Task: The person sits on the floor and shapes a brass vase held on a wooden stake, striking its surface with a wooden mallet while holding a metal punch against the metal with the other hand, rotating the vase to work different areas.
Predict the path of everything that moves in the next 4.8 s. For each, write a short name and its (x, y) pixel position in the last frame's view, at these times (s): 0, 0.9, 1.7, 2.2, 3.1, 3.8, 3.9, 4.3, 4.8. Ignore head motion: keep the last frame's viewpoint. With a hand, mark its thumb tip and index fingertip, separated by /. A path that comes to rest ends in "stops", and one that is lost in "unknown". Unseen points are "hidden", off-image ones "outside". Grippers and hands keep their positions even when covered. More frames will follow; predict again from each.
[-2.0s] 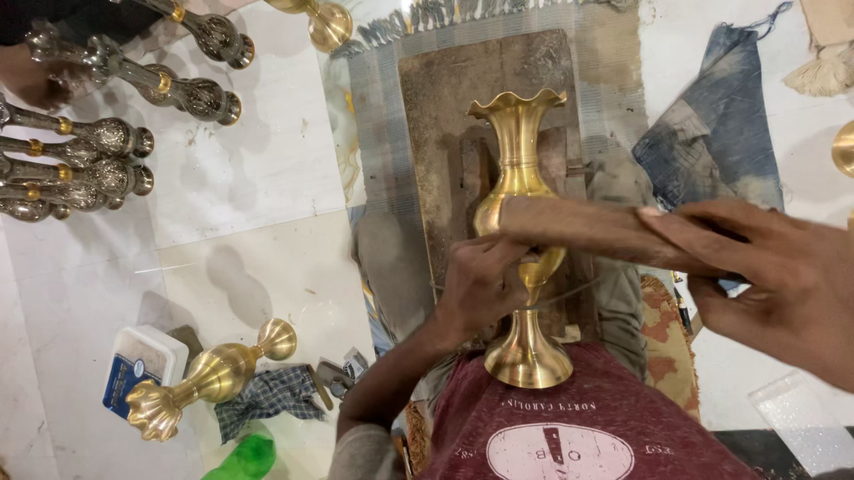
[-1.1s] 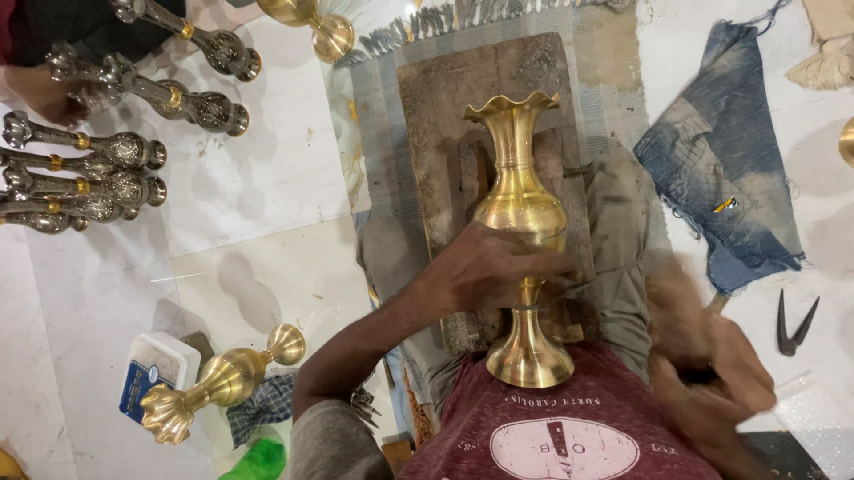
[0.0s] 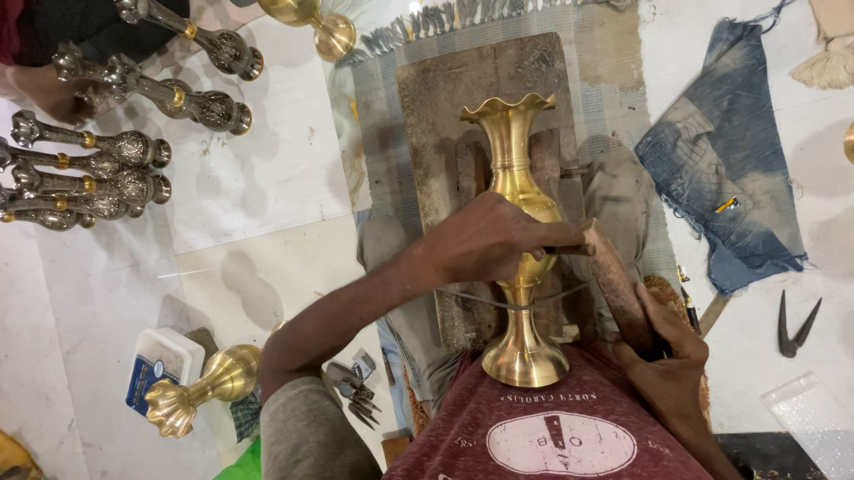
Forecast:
wooden stick mallet: (621, 291) (649, 242) (602, 198) (583, 207) (638, 205) (663, 270) (632, 278) (637, 279) (649, 290)
small metal punch: (567, 249) (541, 235) (496, 242) (510, 237) (536, 229) (546, 248) (533, 248) (556, 229) (571, 252)
left hand: (527, 237)/(596, 233) (535, 258)/(546, 227) (497, 248)/(491, 228) (494, 251)/(494, 235) (507, 265)/(533, 215) (531, 272)/(552, 236) (535, 279)/(553, 249) (531, 240)/(565, 216) (545, 243)/(590, 248)
right hand: (621, 340)/(642, 288) (694, 306)/(686, 260) (664, 229)/(582, 168) (652, 225)/(529, 190) (679, 263)/(657, 187) (676, 312)/(698, 243) (686, 317)/(676, 270) (627, 340)/(656, 277) (628, 330)/(671, 292)

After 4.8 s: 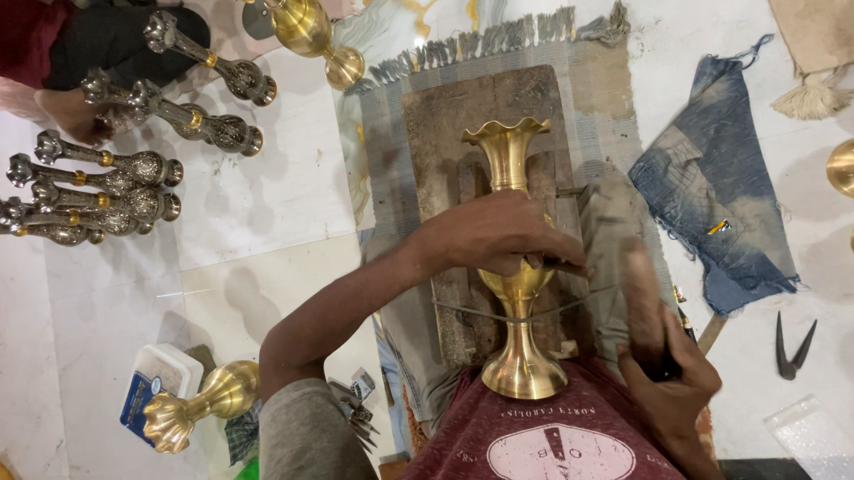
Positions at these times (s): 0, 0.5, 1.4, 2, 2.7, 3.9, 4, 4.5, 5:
wooden stick mallet: (645, 307) (689, 296) (595, 198) (579, 205) (588, 204) (599, 220) (606, 232) (639, 273) (635, 318)
small metal punch: (567, 267) (558, 257) (494, 251) (496, 258) hidden (521, 230) (529, 232) (553, 245) (568, 259)
left hand: (542, 258)/(585, 263) (522, 252)/(575, 245) (499, 243)/(503, 231) (499, 252)/(496, 236) (497, 251)/(505, 235) (507, 251)/(525, 216) (506, 258)/(527, 221) (536, 253)/(571, 235) (546, 262)/(585, 253)
right hand: (626, 347)/(667, 309) (647, 321)/(675, 295) (702, 208)/(582, 181) (673, 228)/(546, 180) (625, 219)/(529, 178) (600, 280)/(613, 217) (604, 289)/(622, 229) (660, 341)/(665, 273) (605, 356)/(652, 317)

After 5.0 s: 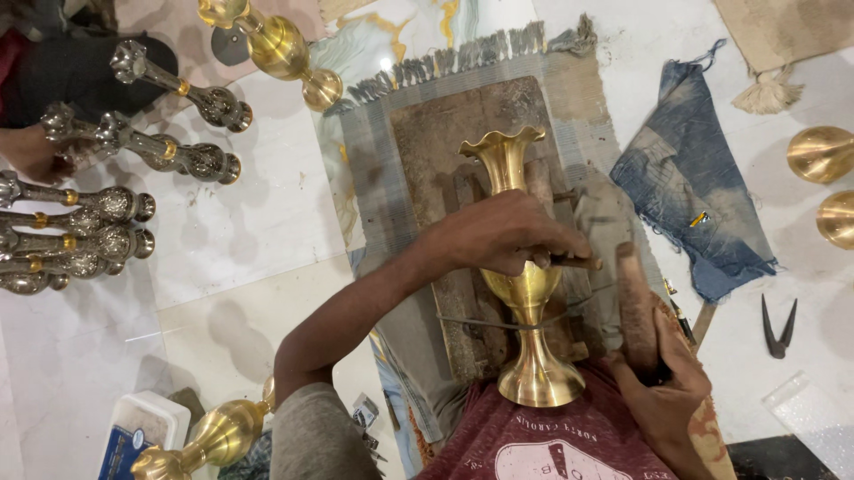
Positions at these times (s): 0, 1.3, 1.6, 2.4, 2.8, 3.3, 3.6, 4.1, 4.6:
wooden stick mallet: (638, 313) (633, 308) (683, 314) (575, 187) (641, 249) (626, 284) (616, 273) (604, 253) (573, 256)
small metal punch: (571, 261) (561, 267) (556, 265) (492, 247) (505, 253) (483, 274) (506, 271) (509, 266) hidden
left hand: (549, 266)/(588, 254) (540, 266)/(583, 259) (524, 269)/(569, 254) (497, 249)/(497, 236) (512, 266)/(503, 238) (495, 278)/(478, 256) (507, 272)/(517, 269) (501, 273)/(505, 252) (499, 286)/(500, 268)
right hand: (613, 354)/(655, 311) (648, 347)/(667, 310) (656, 331)/(678, 296) (642, 196)/(583, 139) (624, 276)/(633, 237) (622, 334)/(634, 278) (610, 326)/(624, 272) (665, 305)/(630, 236) (675, 286)/(573, 244)

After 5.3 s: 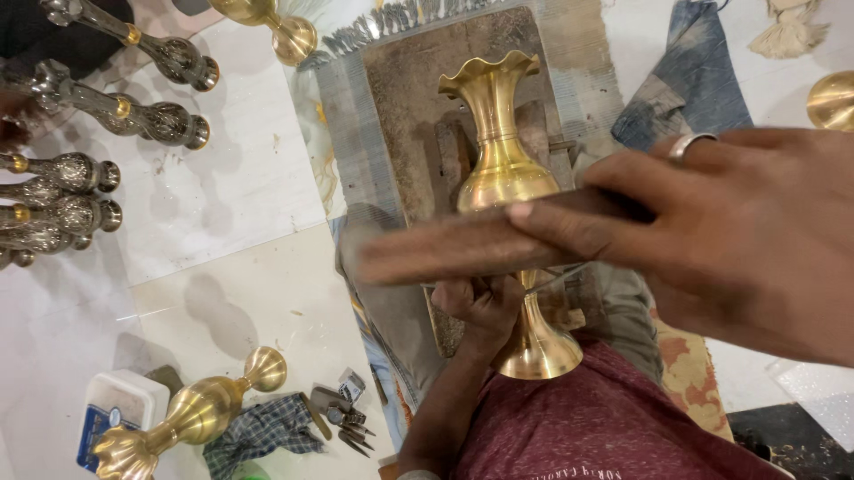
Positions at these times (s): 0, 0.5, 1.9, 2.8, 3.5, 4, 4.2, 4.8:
wooden stick mallet: (560, 229) (592, 219) (629, 287) (597, 206) (631, 210) (606, 202) (628, 192) (692, 231)
small metal punch: hidden hidden (496, 225) hidden hidden hidden hidden (559, 224)
left hand: (499, 263)/(491, 251) (484, 260)/(487, 259) (500, 210)/(501, 200) (482, 263)/(486, 232) (481, 257)/(483, 261) (501, 262)/(503, 226) (509, 264)/(518, 220) (515, 261)/(553, 213)
right hand: (640, 251)/(522, 209) (674, 249)/(575, 195) (621, 344)/(649, 294) (692, 233)/(590, 174) (675, 225)/(571, 199) (670, 228)/(600, 173) (684, 223)/(649, 150) (678, 279)/(699, 223)

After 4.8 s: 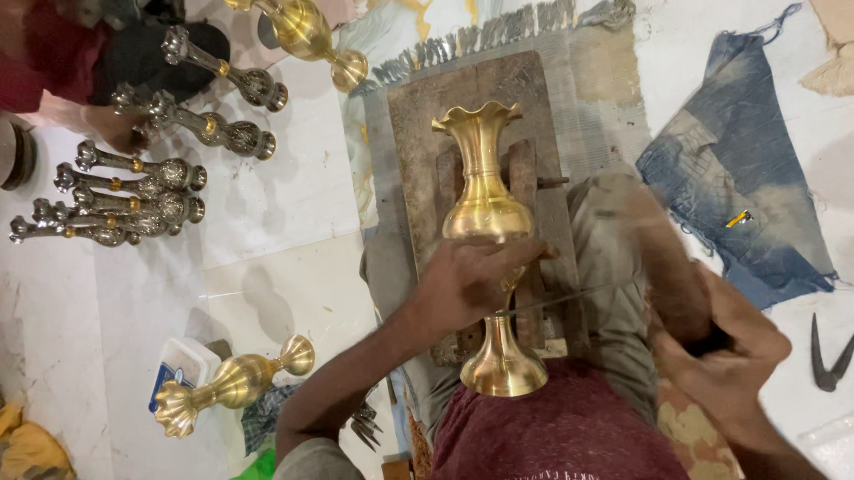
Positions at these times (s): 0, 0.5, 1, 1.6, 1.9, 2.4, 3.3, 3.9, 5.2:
wooden stick mallet: (667, 273) (618, 326) (511, 413) (528, 417) (574, 244) (525, 215) (528, 211) (558, 219) (614, 281)
small metal punch: (540, 253) (558, 279) (471, 231) (461, 251) (466, 248) (469, 250) (474, 253) hidden (523, 257)
left hand: (498, 284)/(534, 243) (515, 265)/(562, 266) (483, 241)/(474, 215) (461, 264)/(466, 252) (469, 258)/(472, 240) (479, 275)/(477, 249) (480, 259)/(480, 245) (492, 253)/(488, 244) (534, 286)/(550, 250)
right hand: (651, 320)/(672, 266) (613, 373)/(652, 334) (558, 409)/(549, 364) (572, 415)/(548, 367) (621, 310)/(601, 224) (598, 237)/(486, 201) (569, 249)/(472, 192) (606, 243)/(488, 198) (639, 317)/(658, 262)

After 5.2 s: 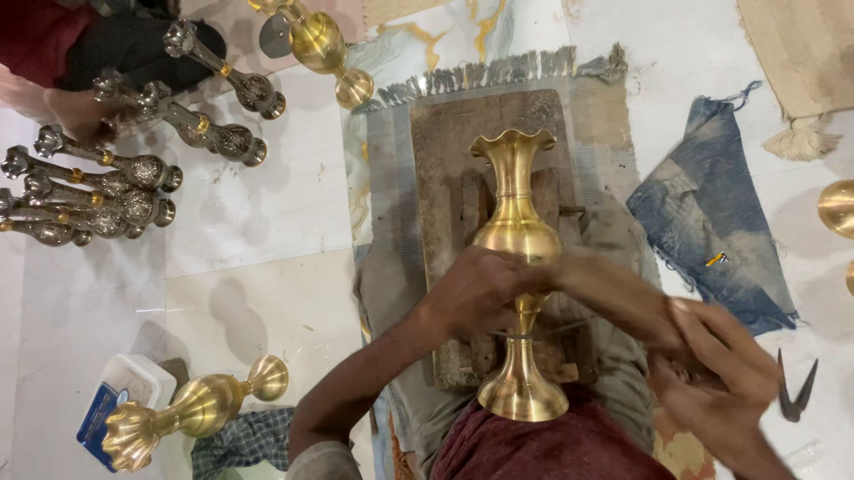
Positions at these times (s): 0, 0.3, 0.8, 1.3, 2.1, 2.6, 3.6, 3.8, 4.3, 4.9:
wooden stick mallet: (634, 307) (672, 362) (622, 334) (592, 279) (593, 253) (588, 250) (682, 272) (704, 308) (653, 383) (609, 303)
small metal punch: (540, 280) (567, 301) (510, 255) (508, 273) (502, 280) (499, 284) (552, 275) (566, 282) (572, 313) (520, 276)
left hand: (550, 310)/(568, 275) (543, 311)/(574, 294) (519, 266)/(520, 234) (505, 275)/(511, 255) (501, 293)/(509, 278) (495, 290)/(489, 261) (547, 294)/(560, 265) (542, 293)/(568, 275) (547, 297)/(592, 307) (505, 286)/(527, 259)
right hand: (655, 343)/(682, 290) (647, 391)/(678, 352) (609, 389)/(639, 337) (627, 334)/(619, 265) (672, 286)/(573, 238) (640, 284)/(563, 218) (697, 346)/(693, 276) (690, 368)/(704, 304) (621, 408)/(657, 366) (623, 357)/(636, 299)

